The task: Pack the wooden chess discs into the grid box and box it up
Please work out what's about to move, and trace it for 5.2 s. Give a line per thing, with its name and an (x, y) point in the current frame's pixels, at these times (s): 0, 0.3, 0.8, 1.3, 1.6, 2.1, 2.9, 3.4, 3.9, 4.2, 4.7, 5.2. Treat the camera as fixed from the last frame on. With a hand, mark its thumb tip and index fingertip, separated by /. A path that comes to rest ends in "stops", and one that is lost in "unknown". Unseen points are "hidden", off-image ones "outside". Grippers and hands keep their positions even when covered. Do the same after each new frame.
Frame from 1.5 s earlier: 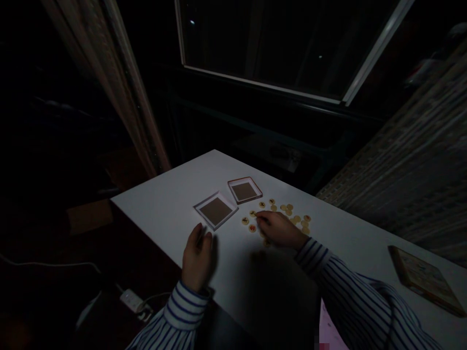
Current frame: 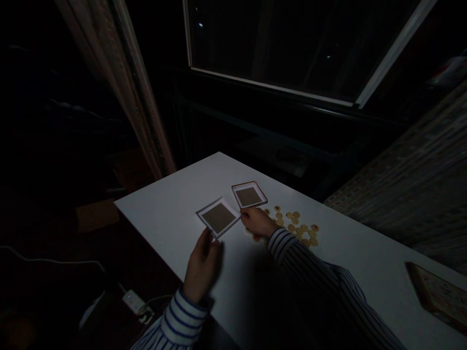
white box tray with brown bottom: (218, 217) (220, 218) (218, 214) (216, 210) (213, 210) (226, 208) (259, 208) (283, 213) (304, 220) (308, 222) (324, 230) (341, 239)
left hand: (217, 240)/(211, 226) (215, 239)/(207, 228) (213, 238)/(204, 228) (211, 236)/(203, 226) (208, 237)/(200, 227) (216, 236)/(207, 221) (244, 233)/(235, 219) (265, 237)/(258, 221) (281, 242)/(273, 225) (284, 243)/(275, 226) (298, 249)/(291, 231) (309, 254)/(305, 236)
right hand: (243, 217)/(240, 222) (242, 212)/(241, 219) (242, 212)/(239, 213) (243, 214)/(239, 209) (242, 215)/(237, 209) (252, 218)/(248, 209) (286, 225)/(281, 214) (310, 234)/(305, 221) (328, 245)/(323, 231) (333, 248)/(328, 234) (349, 259)/(342, 244) (366, 271)/(358, 256)

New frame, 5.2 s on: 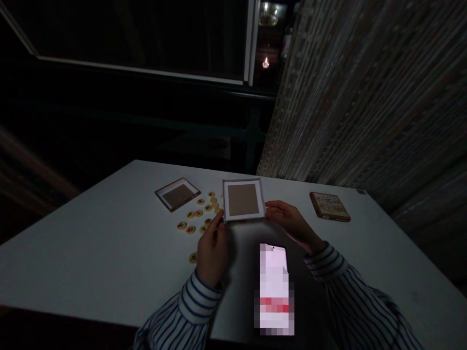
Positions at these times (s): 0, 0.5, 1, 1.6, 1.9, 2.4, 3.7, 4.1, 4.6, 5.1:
white box tray with brown bottom: (243, 199) (260, 200) (269, 205) (272, 209) (270, 213) (271, 216) (273, 222) stops
left hand: (223, 224)/(222, 210) (244, 223)/(241, 208) (253, 222)/(256, 210) (258, 226)/(262, 217) (255, 230)/(256, 219) (256, 232)/(259, 223) (258, 234)/(260, 223) (258, 234)/(260, 223) (258, 233)/(261, 226) (218, 252)/(220, 250)
right hand: (266, 215)/(264, 207) (282, 218)/(280, 210) (292, 219)/(287, 213) (290, 225)/(289, 219) (290, 227)/(287, 220) (291, 231)/(287, 225) (293, 235)/(288, 227) (295, 234)/(291, 226) (296, 230)/(291, 223) (269, 234)/(267, 234)

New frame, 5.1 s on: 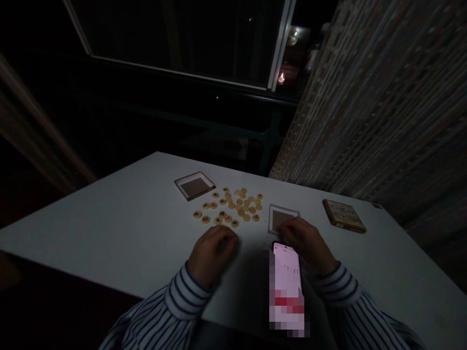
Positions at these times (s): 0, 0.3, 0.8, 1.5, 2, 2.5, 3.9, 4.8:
round wooden chess disc: (209, 244) (209, 244) (209, 244) (208, 242) (223, 230) (250, 223) (291, 218) (292, 220)
left hand: (235, 239)/(237, 239) (209, 245)/(207, 237) (209, 253)/(208, 238) (210, 247)/(209, 238) (224, 237)/(225, 225) (250, 228)/(250, 217) (293, 222)/(293, 216) (293, 223)/(294, 222)
right hand: (285, 230)/(281, 231) (252, 239)/(247, 238) (225, 248)/(222, 241) (227, 245)/(224, 241) (240, 237)/(235, 234) (276, 223)/(268, 221) (303, 220)/(298, 216) (297, 222)/(293, 220)

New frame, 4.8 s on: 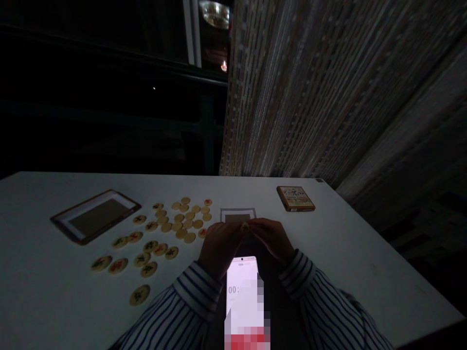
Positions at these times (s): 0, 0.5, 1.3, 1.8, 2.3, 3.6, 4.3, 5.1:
round wooden chess disc: (244, 227) (244, 227) (245, 224) (246, 225) (248, 226) (255, 231) (256, 232) hidden
left hand: (245, 231)/(248, 228) (242, 227)/(244, 225) (243, 226)/(245, 222) (244, 227)/(246, 221) (241, 227)/(244, 224) (221, 228)/(226, 220) stops
right hand: (250, 228)/(245, 226) (250, 226)/(246, 224) (250, 225)/(247, 222) (247, 233)/(243, 221) (249, 232)/(246, 222) (254, 237)/(250, 229) (253, 237)/(251, 232) (257, 236)/(253, 234)

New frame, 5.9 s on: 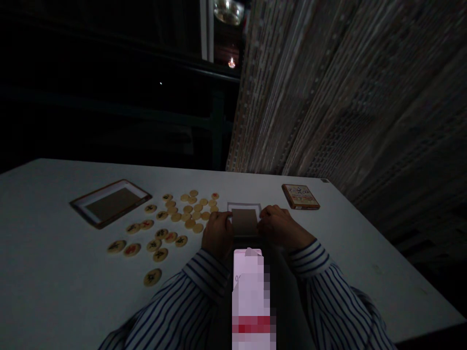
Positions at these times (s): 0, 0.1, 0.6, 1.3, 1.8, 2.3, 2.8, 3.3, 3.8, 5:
left hand: (227, 221)/(232, 214) (227, 220)/(232, 213) (228, 221)/(232, 214) (227, 221)/(232, 213) (228, 221)/(232, 214) (228, 221)/(231, 214) (227, 221)/(231, 213) (226, 221)/(230, 213) (225, 221)/(229, 213) (217, 212)/(217, 211)
right hand: (261, 233)/(259, 231) (262, 232)/(260, 230) (259, 234)/(256, 230) (260, 233)/(256, 227) (260, 234)/(257, 231) (263, 228)/(259, 225) (266, 225)/(262, 228) (265, 225)/(260, 228) (264, 225)/(259, 227) (269, 213)/(265, 214)

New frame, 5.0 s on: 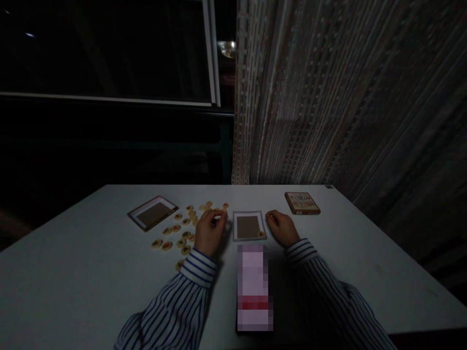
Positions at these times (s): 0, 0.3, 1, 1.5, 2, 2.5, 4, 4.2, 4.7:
round wooden chess disc: (180, 265) (180, 265) (180, 265) (180, 265) (180, 265) (182, 267) (214, 234) (222, 230) (236, 220)
left hand: (224, 215)/(225, 216) (206, 219)/(206, 220) (174, 240)/(175, 240) (181, 271)/(177, 262) (185, 277)/(180, 264) (183, 273)/(182, 264) (214, 240)/(217, 230) (221, 236)/(224, 226) (235, 224)/(237, 216)
right hand: (268, 217)/(266, 218) (266, 216)/(265, 219) (253, 219)/(249, 219) (212, 236)/(210, 239) (195, 256)/(198, 256) (197, 259)/(197, 256) (241, 224)/(234, 225) (247, 221)/(242, 221) (254, 221)/(252, 221)

